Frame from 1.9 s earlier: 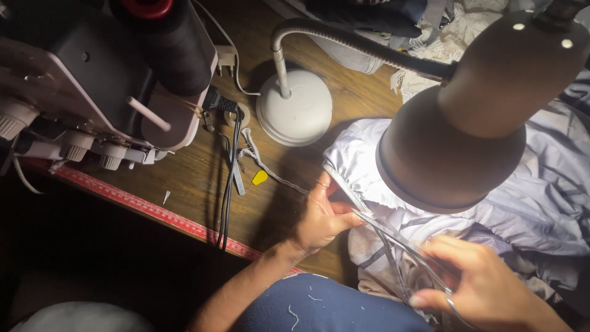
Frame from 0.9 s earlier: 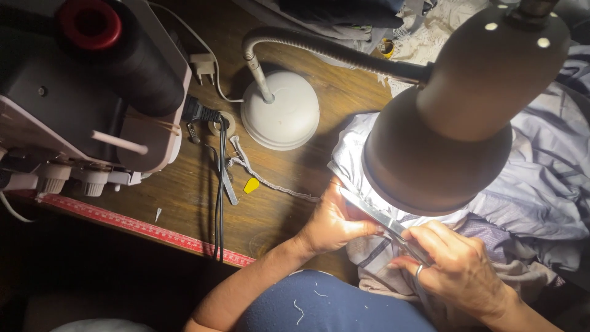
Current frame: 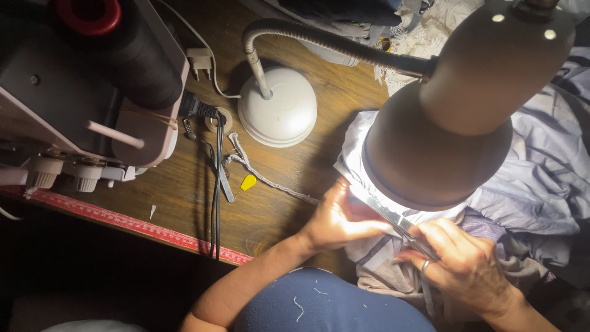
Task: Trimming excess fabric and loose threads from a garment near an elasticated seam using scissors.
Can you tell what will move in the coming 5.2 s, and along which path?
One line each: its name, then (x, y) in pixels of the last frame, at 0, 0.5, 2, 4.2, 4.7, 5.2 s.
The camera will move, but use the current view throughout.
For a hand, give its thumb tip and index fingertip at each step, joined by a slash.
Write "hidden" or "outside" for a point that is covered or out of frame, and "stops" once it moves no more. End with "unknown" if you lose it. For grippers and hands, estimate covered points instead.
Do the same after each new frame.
metal scissors: (399, 223) (398, 221) (402, 224) hidden outside (512, 200)
lilac and white garment with elastic edge: (493, 203) (494, 196) (497, 198) hidden (490, 246) (476, 196)
left hand: (386, 228)/(374, 177) (360, 197)/(358, 166) (372, 207)/(365, 172) unknown
right hand: (395, 256)/(416, 231) (402, 258)/(416, 229) (405, 263)/(420, 227) (577, 259)/outside outside (492, 182)/(511, 187)

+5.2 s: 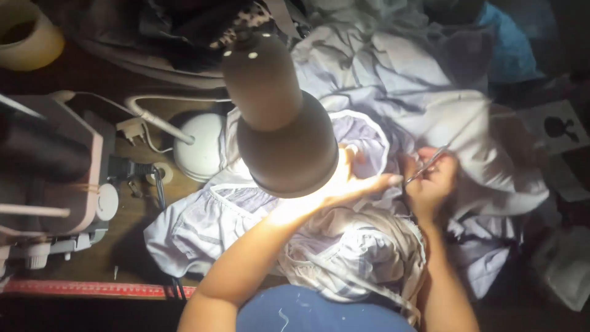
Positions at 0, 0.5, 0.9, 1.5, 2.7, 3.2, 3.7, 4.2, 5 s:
metal scissors: (427, 165) (468, 145) (435, 241) (447, 242) (391, 220) (394, 224) (390, 222) (389, 225) (389, 228)
lilac and white garment with elastic edge: (387, 171) (388, 167) (377, 163) (377, 167) (384, 171) stops
left hand: (380, 195)/(362, 162) (365, 150)/(353, 173) (358, 178)/(360, 191) (356, 179)/(358, 200) (354, 179)/(362, 195) (341, 196)/(356, 189) (351, 191)/(347, 209) (352, 197)/(365, 218) (352, 193)/(363, 182)
right hand: (405, 155)/(422, 154) (424, 148)/(440, 152) (442, 287)/(433, 240) (465, 286)/(446, 259) (406, 245)/(409, 238) (402, 257)/(412, 241) (403, 245)/(408, 237) (402, 256)/(408, 240) (402, 256)/(404, 242)

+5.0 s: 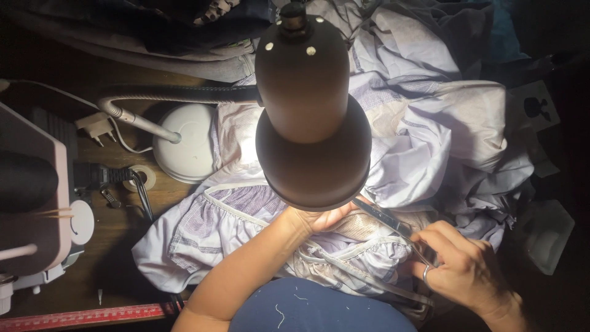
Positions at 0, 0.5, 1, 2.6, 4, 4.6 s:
metal scissors: (398, 228) (391, 221) (401, 227) (393, 228) (376, 223) (376, 228)
lilac and white garment with elastic edge: (387, 171) (387, 169) (386, 169) (393, 174) stops
left hand: (359, 193)/(367, 179) (335, 182)/(349, 176) (343, 186)/(350, 189) (330, 186)/(358, 214) (319, 197)/(324, 180) (326, 212)/(326, 178)
right hand: (412, 254)/(417, 242) (416, 244)/(409, 232) (414, 249)/(422, 242) (402, 258)/(405, 240) (403, 256)/(388, 230) (401, 257)/(390, 230)

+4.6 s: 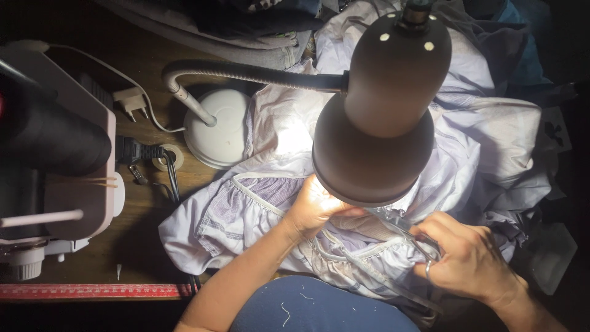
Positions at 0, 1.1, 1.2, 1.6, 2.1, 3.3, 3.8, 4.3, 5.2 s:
metal scissors: (402, 229) (395, 228) (396, 229) (397, 230) (390, 224) (570, 175) (538, 186) (508, 196) (430, 231)
lilac and white garment with elastic edge: (433, 180) (434, 180) (435, 181) (432, 178) (434, 177) (430, 173) (413, 171) (425, 170) (422, 170)
left hand: (360, 208)/(359, 175) (370, 217)/(372, 205) (366, 216)/(366, 194) (337, 185)/(350, 171) (340, 186)/(349, 174) (367, 208)/(371, 191) (379, 206)/(375, 208) (391, 203)/(390, 204) (372, 201)/(368, 188)
right hand: (425, 260)/(417, 232) (407, 256)/(407, 237) (408, 259)/(409, 239) (416, 263)/(417, 244) (379, 265)/(401, 231) (530, 227)/(520, 209) (555, 162)/(553, 162) (500, 218)/(510, 211) (447, 281)/(445, 250)

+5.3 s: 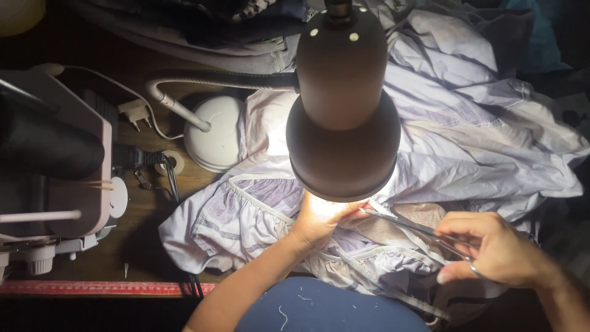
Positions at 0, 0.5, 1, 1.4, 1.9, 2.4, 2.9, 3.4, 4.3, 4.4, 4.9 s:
metal scissors: (426, 231) (406, 222) (404, 225) (407, 227) (398, 225) (399, 229) (395, 231) (394, 229) (397, 237) (399, 242) (388, 232)
left hand: (366, 203)/(363, 186) (367, 208)/(360, 179) (366, 207)/(363, 186) (364, 209)/(360, 183) (373, 216)/(372, 203) (343, 201)/(336, 163) (351, 207)/(364, 224) (355, 200)/(363, 209) (349, 199)/(349, 192) (350, 202)/(350, 204) (348, 208)/(347, 197)
right hand: (441, 281)/(435, 242) (399, 269)/(417, 228) (406, 262)/(419, 234) (406, 283)/(418, 235) (386, 270)/(408, 237) (393, 269)/(414, 244) (380, 276)/(403, 240) (388, 269)/(409, 244) (391, 284)/(414, 256) (393, 284)/(416, 256) (382, 274)/(409, 245)

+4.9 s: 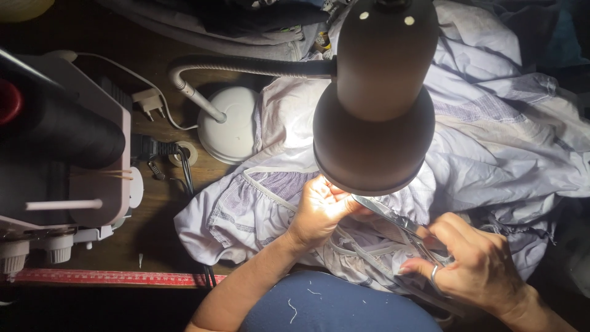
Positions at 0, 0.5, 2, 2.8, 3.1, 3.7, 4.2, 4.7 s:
metal scissors: (406, 225) (411, 231) (419, 227) (424, 235) (415, 235) (526, 200) outside outside
lilac and white garment with elastic edge: (441, 166) (440, 170) (442, 169) (443, 168) (442, 167) (441, 162) (427, 158) (435, 164)
left hand: (368, 200)/(366, 189) (374, 206)/(378, 201) (374, 204)/(355, 171) (381, 210)/(380, 194) (376, 208)/(367, 186) (363, 195)/(346, 160) (374, 200)/(368, 175) (341, 170)/(368, 178)
right hand: (399, 267)/(428, 239) (402, 279)/(431, 242) (410, 273)/(433, 238) (419, 274)/(437, 244) (408, 286)/(427, 246) (504, 205)/(495, 183) (487, 140)/(502, 126) outside

